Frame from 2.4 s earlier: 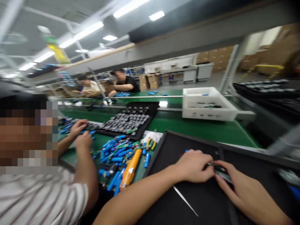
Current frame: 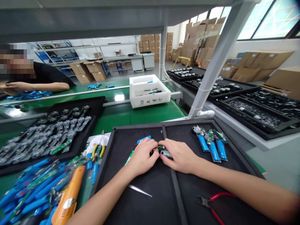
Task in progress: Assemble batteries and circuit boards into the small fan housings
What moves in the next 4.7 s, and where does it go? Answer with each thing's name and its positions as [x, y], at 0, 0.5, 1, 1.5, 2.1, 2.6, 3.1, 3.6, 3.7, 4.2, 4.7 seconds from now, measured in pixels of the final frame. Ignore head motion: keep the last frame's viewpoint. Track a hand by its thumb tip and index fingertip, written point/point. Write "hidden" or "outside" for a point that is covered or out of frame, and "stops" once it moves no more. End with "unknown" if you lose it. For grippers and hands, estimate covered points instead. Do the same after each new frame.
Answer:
grey fan housing with wired circuit board and battery: [162, 151] [162, 151] [162, 151] [161, 149] [161, 152] [161, 149] [160, 146] [157, 156] [156, 157] [153, 159] [152, 158]
left hand: [157, 149]/[156, 154] [158, 150]/[156, 155] [157, 149]/[156, 155] [158, 148]/[157, 154] [159, 151]/[159, 154] [159, 148]/[160, 153] [159, 150]/[159, 150] [150, 159]/[156, 158] [150, 158]/[154, 160] [145, 130]/[148, 135] [153, 127]/[152, 122]
right hand: [163, 156]/[159, 145] [162, 156]/[159, 146] [162, 156]/[159, 146] [164, 153]/[160, 146] [165, 150]/[165, 151] [167, 149]/[165, 146] [167, 142]/[168, 144] [165, 148]/[164, 147] [164, 148]/[163, 148] [162, 147]/[160, 147] [161, 147]/[159, 146]

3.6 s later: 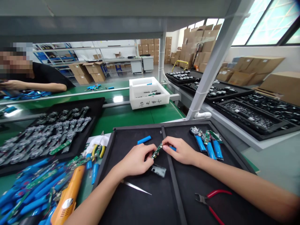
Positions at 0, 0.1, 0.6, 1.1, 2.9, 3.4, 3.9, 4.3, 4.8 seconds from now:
grey fan housing with wired circuit board and battery: [157, 156] [156, 157] [153, 159] [152, 158] hidden hidden hidden [149, 157] [149, 157]
black smartphone: hidden hidden hidden hidden hidden hidden [156, 131] [151, 128] [151, 127]
left hand: [150, 159]/[155, 158] [150, 158]/[154, 160] [145, 131]/[148, 136] [152, 128]/[151, 123] unknown
right hand: [165, 148]/[163, 147] [164, 148]/[162, 148] [161, 147]/[159, 147] [160, 147]/[159, 146] [154, 143]/[154, 145] [157, 149]/[155, 150] [158, 147]/[156, 145] [155, 148]/[160, 143] [157, 145]/[160, 143]

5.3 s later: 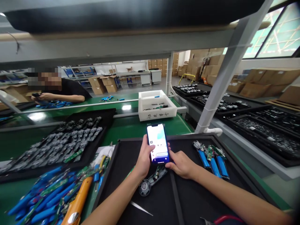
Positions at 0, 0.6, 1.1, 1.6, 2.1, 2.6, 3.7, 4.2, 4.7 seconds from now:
left hand: [156, 144]/[156, 135] [152, 143]/[154, 136] [155, 146]/[155, 136] [153, 146]/[154, 135] [153, 146]/[153, 135] [155, 146]/[155, 136] [150, 141]/[167, 142] stops
right hand: [165, 165]/[162, 149] [163, 168]/[161, 153] [163, 168]/[162, 156] [162, 168]/[162, 157] [163, 168]/[162, 157] [163, 168]/[163, 159] [165, 170]/[168, 164] [165, 171]/[167, 165] [163, 172]/[166, 165]

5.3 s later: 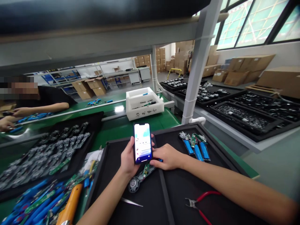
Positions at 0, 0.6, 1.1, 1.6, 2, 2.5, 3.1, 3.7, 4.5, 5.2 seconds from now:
grey fan housing with wired circuit board and battery: [143, 174] [146, 183] [144, 189] [143, 191] [142, 193] [152, 164] [150, 166] [150, 173] [148, 167] [149, 175]
black smartphone: [143, 143] [149, 141] [167, 136] [166, 143] [164, 146] hidden hidden [158, 150] [164, 150] [170, 150]
left hand: [135, 136]/[150, 135] [143, 131]/[156, 133] [167, 132]/[164, 126] [167, 150]/[164, 134] [159, 148]/[161, 141] [152, 156]/[155, 152] [149, 156]/[153, 152] [152, 160]/[154, 162] [148, 156]/[150, 155] [152, 163]/[153, 163]
right hand: [151, 164]/[155, 161] [152, 177]/[160, 171] [151, 180]/[159, 175] [151, 187]/[159, 181] [150, 181]/[152, 176] [154, 155]/[153, 155] [152, 156]/[153, 157] [157, 138]/[152, 142] [153, 155]/[150, 157] [159, 138]/[154, 149]

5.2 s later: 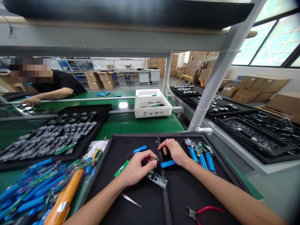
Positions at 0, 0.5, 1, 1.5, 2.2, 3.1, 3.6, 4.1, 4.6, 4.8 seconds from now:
grey fan housing with wired circuit board and battery: [153, 174] [152, 168] stops
left hand: [158, 162]/[158, 162] [155, 154]/[156, 153] [156, 156]/[156, 155] [156, 157]/[157, 156] [156, 156]/[157, 156] [154, 154]/[156, 153] [156, 156]/[156, 156] [156, 156]/[155, 157] [156, 158]/[156, 156] [156, 161]/[156, 158]
right hand: [167, 139]/[159, 149] [158, 158]/[156, 157] [164, 150]/[160, 138] [165, 161]/[160, 139] [165, 152]/[161, 139] [156, 154]/[154, 153] [157, 155]/[156, 156] stops

